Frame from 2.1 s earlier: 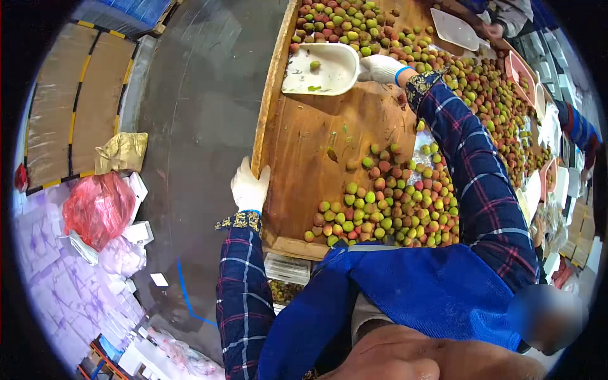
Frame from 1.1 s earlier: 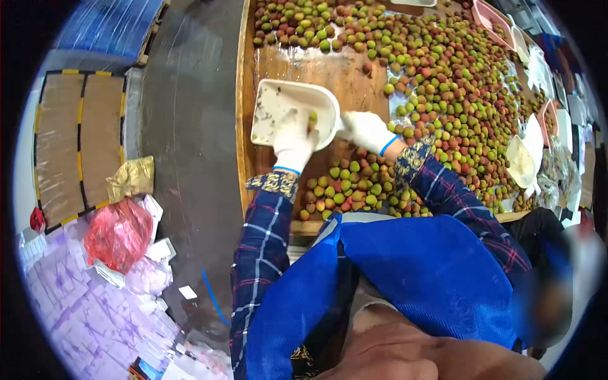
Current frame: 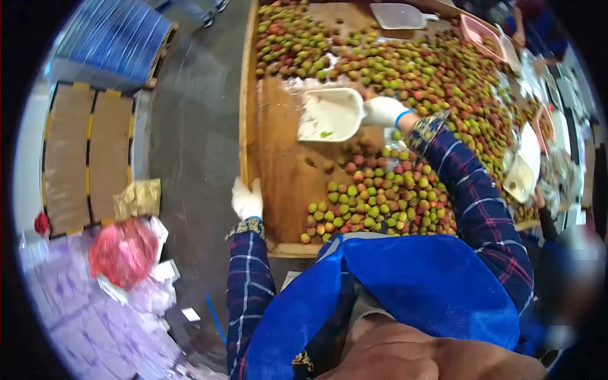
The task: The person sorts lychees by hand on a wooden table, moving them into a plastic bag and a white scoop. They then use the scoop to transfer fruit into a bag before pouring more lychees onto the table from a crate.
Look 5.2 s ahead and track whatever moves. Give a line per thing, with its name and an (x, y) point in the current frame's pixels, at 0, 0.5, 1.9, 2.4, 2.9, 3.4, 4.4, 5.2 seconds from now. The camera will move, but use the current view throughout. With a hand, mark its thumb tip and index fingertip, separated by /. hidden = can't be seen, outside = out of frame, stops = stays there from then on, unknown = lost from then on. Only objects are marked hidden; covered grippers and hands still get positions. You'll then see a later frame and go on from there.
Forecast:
white plastic scoop: (332, 115) (282, 99) (344, 69) (341, 135) (355, 109) (446, 105) (386, 111) (358, 97)
right hand: (360, 124)/(368, 118) (311, 97)/(315, 90) (379, 100)/(382, 88) (365, 167)/(366, 172) (373, 140)/(366, 144) (459, 143)/(450, 145) (428, 126)/(423, 135) (386, 88)/(398, 98)

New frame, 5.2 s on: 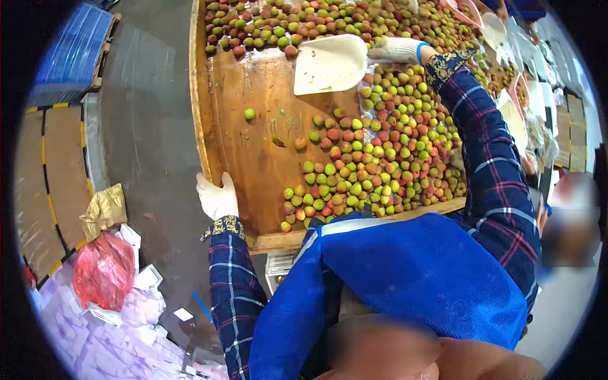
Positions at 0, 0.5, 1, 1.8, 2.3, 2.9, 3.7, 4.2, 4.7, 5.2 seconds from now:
white plastic scoop: (332, 65) (263, 84) (237, 98) (165, 124) (309, 95) (385, 135) (140, 222) (243, 207) (268, 224) (334, 219)
scoopful of lychees: hidden hidden hidden hidden hidden hidden hidden hidden (316, 210) (338, 203)
left hand: (225, 174)/(198, 175) (223, 174)/(197, 175) (223, 175)/(197, 174) (223, 175)/(198, 175) (237, 174)/(218, 164) (241, 144)/(239, 136) (183, 209)/(190, 203) (229, 255)/(220, 253) (234, 248)/(228, 244) (320, 246)/(317, 244)
right hand: (366, 54)/(377, 65) (297, 68)/(309, 72) (268, 86)/(286, 86) (212, 99)/(201, 97) (375, 113)/(365, 99) (409, 187)/(401, 176) (337, 224)/(324, 204) (403, 207)/(406, 185) (422, 221)/(430, 202) (408, 248)/(418, 230)

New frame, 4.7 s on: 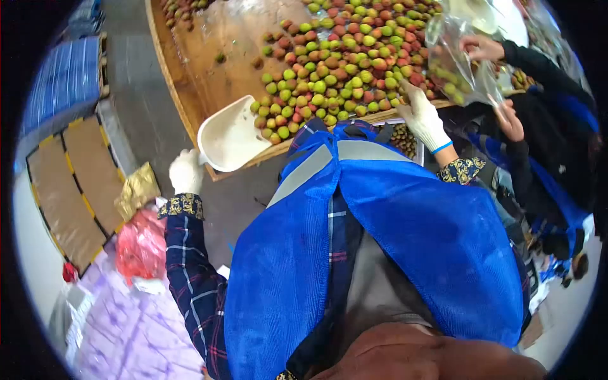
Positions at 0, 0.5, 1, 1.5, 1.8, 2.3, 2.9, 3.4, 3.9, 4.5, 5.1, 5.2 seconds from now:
white plastic scoop: (233, 136) (283, 113) (372, 42) outside outside (220, 114) (340, 5) outside outside (159, 54) outside outside
scoopful of lychees: (280, 116) (294, 101) (378, 26) outside hidden hidden hidden hidden hidden hidden hidden hidden
left hand: (203, 163)/(197, 159) (272, 142)/(273, 143) (359, 73)/(351, 74) outside (300, 0)/(292, 6) (208, 144)/(214, 157) (326, 18)/(316, 30) outside (423, 6)/outside (192, 75)/(180, 76) (227, 4)/outside outside
right hand: (400, 105)/(403, 80) (388, 139)/(397, 116) (422, 85)/(426, 75) (424, 85)/(428, 78) (420, 86)/(424, 77) (428, 86)/(432, 78) (430, 88)/(430, 79) (430, 90)/(433, 79) (423, 86)/(428, 80) stops

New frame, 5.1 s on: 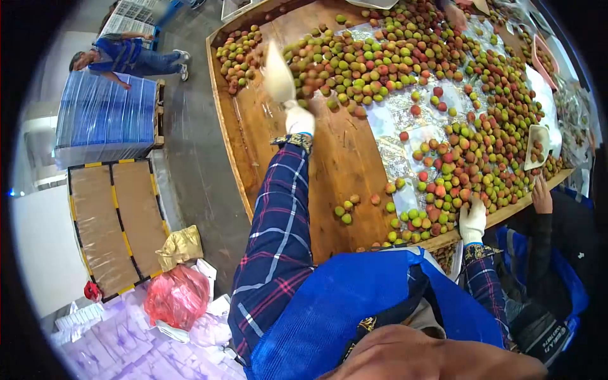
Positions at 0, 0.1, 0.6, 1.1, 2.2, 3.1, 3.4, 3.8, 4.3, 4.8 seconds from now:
white plastic scoop: (278, 76) (299, 70) (439, 102) (334, 135) (312, 235) (494, 137) (530, 124) (459, 132) (362, 225) (337, 213)
scoopful of lychees: hidden hidden hidden hidden hidden (501, 134) (532, 149) hidden hidden hidden
left hand: (304, 112)/(297, 105) (317, 109)/(304, 99) (418, 150)/(417, 128) (353, 188)/(345, 170) (287, 264)/(288, 269) (483, 143)/(473, 148) (520, 149)/(507, 136) (426, 160)/(415, 160) (321, 238)/(319, 238) (298, 232)/(295, 228)

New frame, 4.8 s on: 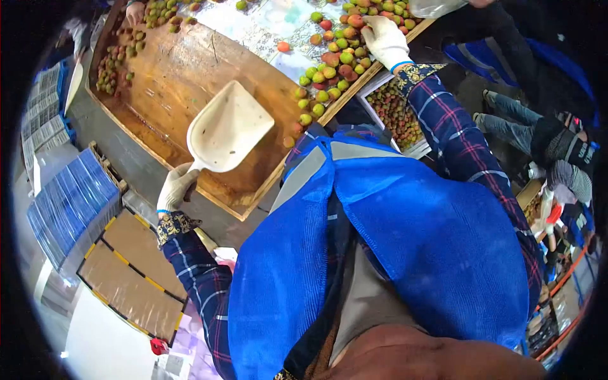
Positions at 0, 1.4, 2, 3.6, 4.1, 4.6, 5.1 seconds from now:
white plastic scoop: (228, 128) outside outside (259, 34) (233, 58) (233, 68) (308, 46)
scoopful of lychees: (326, 81) outside outside hidden hidden hidden hidden
left hand: (198, 170)/(202, 167) outside outside (266, 78)/(269, 72) (256, 102)/(259, 98) (255, 107)/(257, 107) (298, 106)/(295, 104)
right hand: (363, 27)/(365, 17) (361, 25)/(374, 4) (366, 11)/(367, 1) outside outside (362, 36)/(354, 23) (368, 15)/(377, 15)

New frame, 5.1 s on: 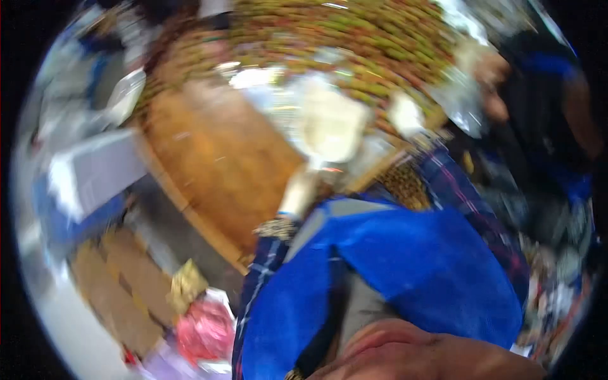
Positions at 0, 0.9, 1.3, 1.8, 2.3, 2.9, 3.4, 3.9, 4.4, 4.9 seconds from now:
white plastic scoop: (333, 126) (316, 134) (328, 131) (328, 131) (328, 131) (328, 131) (328, 131) (328, 131) (328, 131) (321, 121)
red lychee: hidden hidden (338, 141) (344, 190) (365, 224) (375, 218) (354, 210) hidden hidden hidden
left hand: (320, 181)/(318, 179) (322, 194)/(322, 194) (329, 169)/(309, 145) (344, 194)/(346, 188) (367, 225)/(366, 225) (375, 223)/(377, 215) (354, 216)/(356, 203) (362, 199)/(359, 200) (362, 181)/(363, 185) (294, 174)/(306, 171)
right hand: (384, 106)/(392, 105) (379, 90)/(368, 85) (351, 129)/(328, 138) (351, 189)/(343, 185) (372, 221)/(374, 217) (407, 234)/(400, 238) (394, 237)/(396, 233) (385, 246)/(384, 246) (389, 200)/(393, 193) (301, 183)/(296, 175)

